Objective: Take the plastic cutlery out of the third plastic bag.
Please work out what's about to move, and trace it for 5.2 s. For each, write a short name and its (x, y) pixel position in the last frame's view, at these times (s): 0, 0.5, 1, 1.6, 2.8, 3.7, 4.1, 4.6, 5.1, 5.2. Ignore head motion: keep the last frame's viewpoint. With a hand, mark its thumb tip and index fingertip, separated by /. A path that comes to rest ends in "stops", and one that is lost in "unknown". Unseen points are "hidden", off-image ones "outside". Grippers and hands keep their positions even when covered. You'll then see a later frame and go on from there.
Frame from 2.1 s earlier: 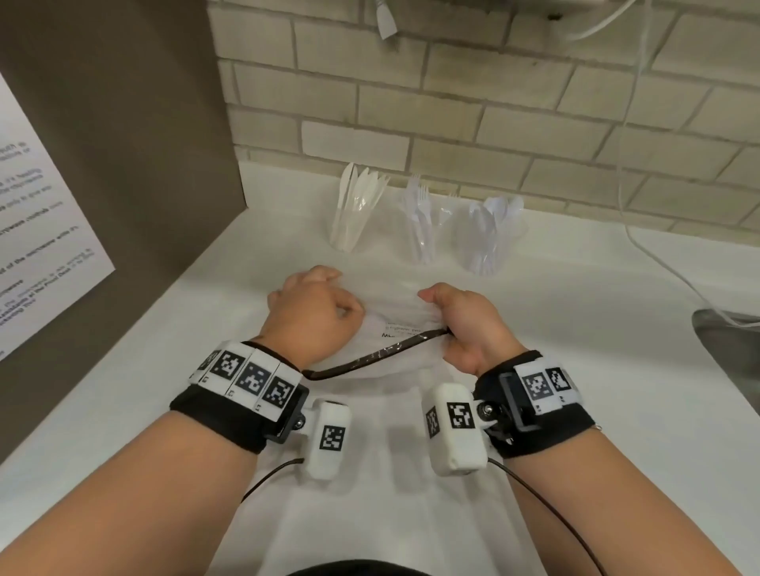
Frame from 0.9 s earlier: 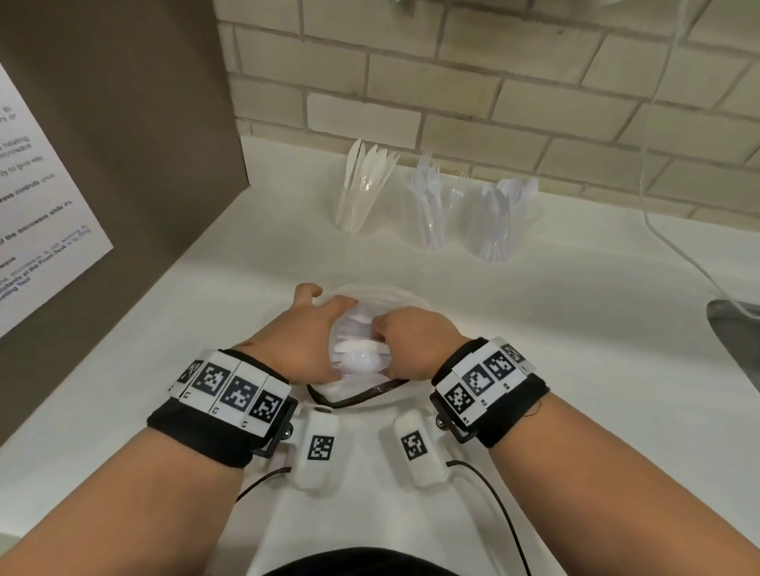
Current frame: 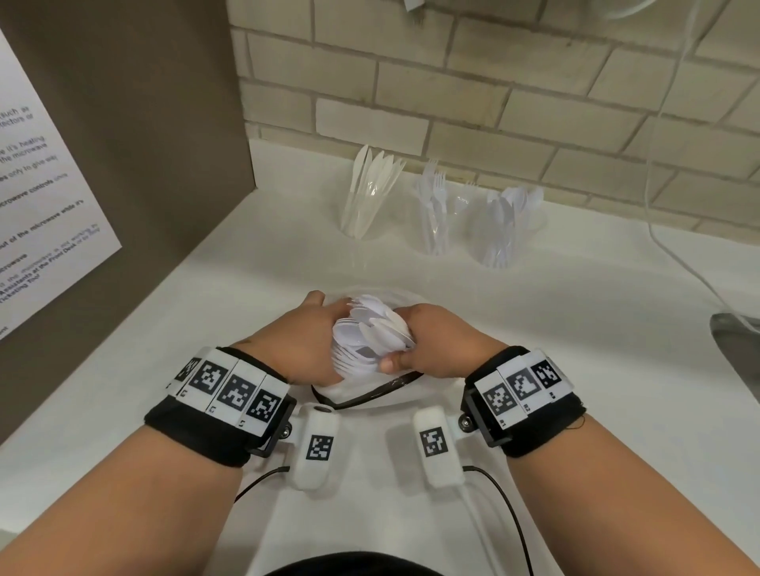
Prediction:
clear plastic zip bag: (368, 356) (383, 357) (381, 348) stops
bunch of plastic cutlery, mostly spoons: (370, 335) (435, 261) (413, 186) (363, 200) (310, 221) (337, 249) (337, 250) (333, 259) (340, 266) (343, 267)
bunch of white plastic knives: hidden hidden hidden hidden hidden hidden (376, 198) (392, 160) (389, 195) (396, 192)
left hand: (351, 361)/(366, 324) (351, 379)/(370, 318) (361, 226)/(408, 229) (402, 193)/(379, 148) (350, 234)/(357, 220) (369, 262)/(382, 253) (366, 256)/(385, 243) (368, 269)/(378, 263) (382, 277)/(387, 266) (378, 279)/(381, 279)
right hand: (374, 366)/(376, 339) (411, 265)/(405, 263) (366, 197)/(379, 173) (342, 268)/(342, 237) (364, 249)/(362, 220) (373, 224)/(363, 235) (379, 216)/(373, 237) (389, 179)/(380, 181) (347, 230)/(360, 219) (369, 219)/(373, 227)

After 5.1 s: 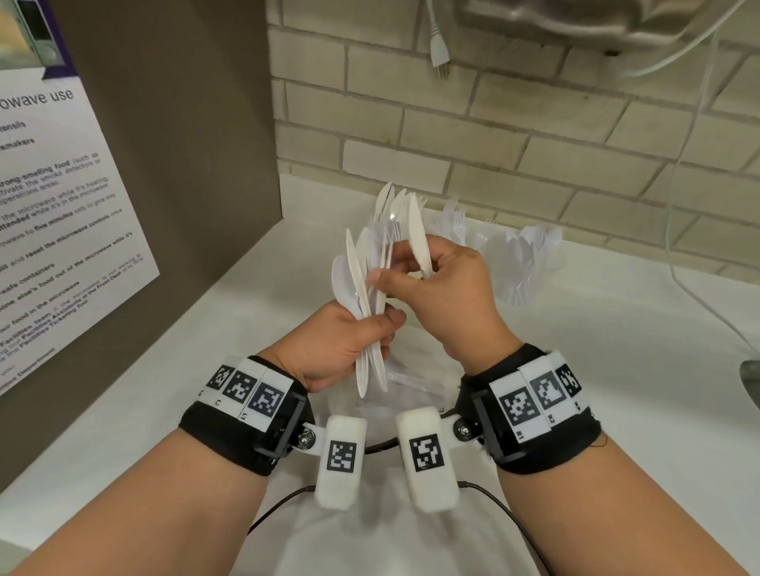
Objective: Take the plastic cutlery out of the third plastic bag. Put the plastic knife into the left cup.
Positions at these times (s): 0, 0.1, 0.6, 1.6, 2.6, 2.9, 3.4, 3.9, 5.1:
bunch of plastic cutlery, mostly spoons: (366, 303) (369, 303) (372, 294) (396, 294) (378, 296) (347, 255) (343, 249) (359, 242) (420, 268)
bunch of white plastic knives: (419, 243) (427, 240) (449, 246) (455, 241) (542, 144) (465, 129) (406, 189) (397, 220) (397, 220)
left hand: (406, 315)/(411, 304) (402, 317)/(405, 316) (399, 310)/(389, 314) (412, 327)/(398, 314) (401, 306)/(395, 325) (368, 253)/(371, 271) (363, 243)/(363, 255) (380, 237)/(387, 249) (441, 274)/(458, 271)
right hand: (375, 269)/(387, 260) (395, 259)/(400, 268) (402, 234)/(407, 233) (416, 250)/(407, 248) (536, 115)/(518, 117) (463, 114)/(450, 106) (383, 179)/(399, 171) (405, 162)/(403, 151) (454, 215)/(442, 216)

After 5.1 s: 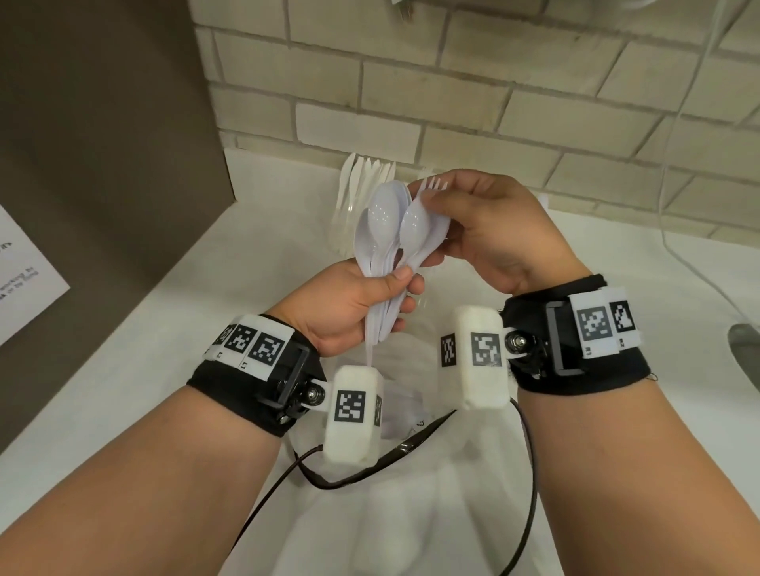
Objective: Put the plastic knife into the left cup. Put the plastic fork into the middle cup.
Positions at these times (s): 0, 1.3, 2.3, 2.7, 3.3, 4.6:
clear plastic zip bag: (401, 416) (401, 416) (401, 416) (401, 416) (401, 416) (433, 364)
bunch of plastic cutlery, mostly spoons: (387, 261) (384, 255) (414, 256) (416, 273) (425, 272) (560, 189)
left hand: (412, 270)/(433, 261) (407, 253)/(420, 257) (427, 252)/(433, 264) (437, 258)/(444, 280) (447, 274)/(441, 271) (398, 375)/(428, 310)
right hand: (424, 196)/(410, 196) (460, 190)/(465, 174) (409, 222)/(414, 193) (430, 228)/(417, 212) (402, 245)/(414, 208) (576, 149)/(598, 133)

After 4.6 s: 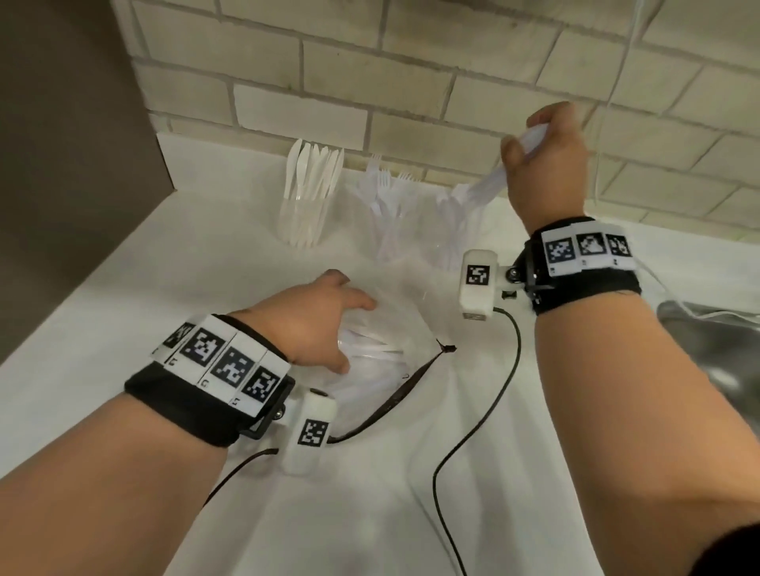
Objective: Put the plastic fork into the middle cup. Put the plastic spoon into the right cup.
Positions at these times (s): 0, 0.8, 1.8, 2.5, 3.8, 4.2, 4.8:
clear plastic zip bag: (382, 354) (373, 356) (339, 351) (337, 359) (336, 371) (345, 346) (345, 346)
bunch of plastic cutlery, mostly spoons: (499, 176) (455, 226) (455, 226) (455, 226) (455, 226) hidden hidden
bunch of plastic cutlery, mostly forks: hidden hidden (333, 358) (342, 355) (359, 326) (409, 261) (363, 235)
left hand: (346, 367)/(377, 300) (339, 365)/(354, 340) (275, 366)/(320, 298) (283, 380)/(323, 304) (276, 389)/(321, 312) (334, 318)/(328, 297) (251, 206)/(329, 242)
right hand: (513, 136)/(533, 120) (477, 186)/(485, 152) (349, 379)/(347, 342) (355, 375)/(348, 352) (345, 355)/(344, 348) (379, 238)/(372, 253) (318, 246)/(309, 249)

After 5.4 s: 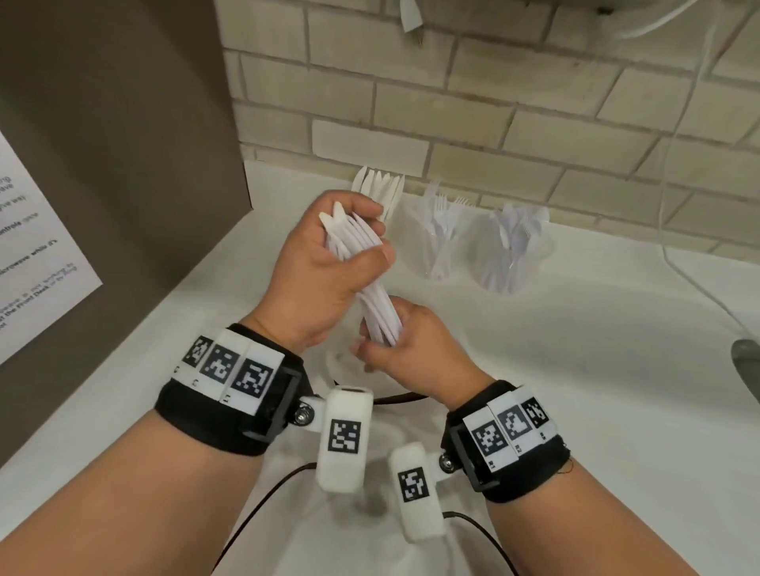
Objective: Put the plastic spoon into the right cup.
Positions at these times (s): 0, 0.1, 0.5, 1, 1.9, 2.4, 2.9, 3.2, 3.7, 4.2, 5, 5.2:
bunch of plastic cutlery, mostly forks: (362, 271) (359, 267) (364, 257) (357, 308) (334, 313) (326, 300) (328, 303) (348, 305) (356, 299) (356, 302) (367, 286) (365, 284)
white plastic knife: hidden hidden hidden (380, 251) (466, 148) (391, 177) (362, 206) hidden hidden hidden hidden hidden
left hand: (393, 256)/(381, 215) (391, 249)/(371, 196) (400, 276)/(410, 278) (380, 321)/(392, 318) (357, 323)/(370, 313) (345, 303)/(380, 286) (347, 307)/(382, 285) (370, 314)/(381, 298) (375, 299)/(389, 292) (367, 301)/(387, 290) (368, 300)/(383, 299) (368, 301)/(381, 302)
right hand: (350, 339)/(365, 329) (350, 326)/(373, 336) (362, 310)/(364, 296) (404, 230)/(392, 215) (513, 91)/(515, 97) (392, 133)/(394, 137) (377, 184)/(372, 183) (346, 271)/(366, 232) (360, 281)/(365, 240) (386, 266)/(372, 252) (360, 254)/(381, 249) (364, 262)/(381, 262)

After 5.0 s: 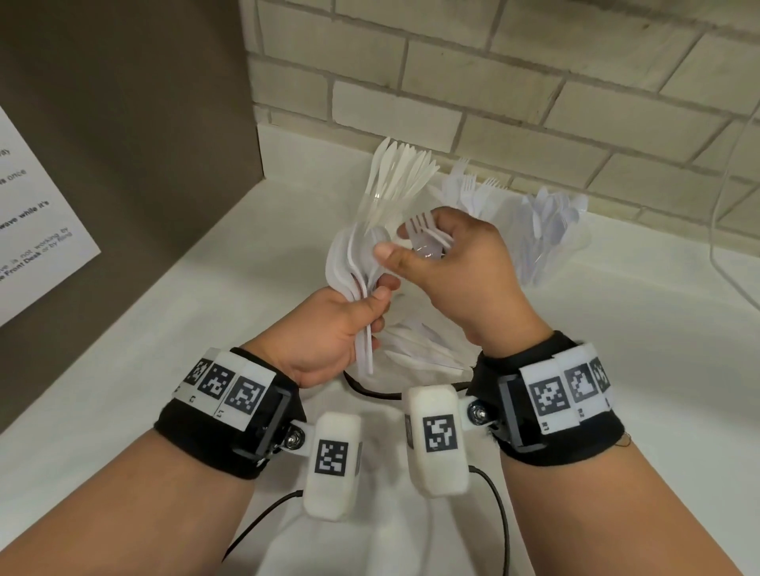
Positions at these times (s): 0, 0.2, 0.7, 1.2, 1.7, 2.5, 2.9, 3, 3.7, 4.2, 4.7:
bunch of plastic cutlery, mostly forks: (386, 273) (384, 271) (465, 249) (449, 268) (441, 269) (551, 160) (498, 150) (489, 165) (466, 210) stops
white plastic spoon: (373, 279) (373, 280) (391, 299) (391, 312) (412, 303) (408, 322) (402, 268) (398, 267) (400, 272) (448, 265) (611, 201)
left hand: (387, 289)/(403, 289) (387, 290)/(401, 292) (392, 306)/(428, 308) (394, 326)/(435, 337) (410, 342)/(426, 341) (408, 342)/(421, 346) (404, 286)/(422, 288) (401, 285)/(420, 285) (404, 289)/(422, 289) (426, 297)/(430, 291) (394, 379)/(399, 311)
right hand: (382, 238)/(405, 234) (385, 247)/(404, 248) (445, 216)/(446, 205) (408, 257)/(395, 241) (405, 260)/(402, 240) (555, 128)/(559, 120) (498, 131)/(501, 122) (495, 146)/(496, 134) (487, 157)/(482, 149) (469, 238)/(462, 217) (645, 182)/(650, 155)

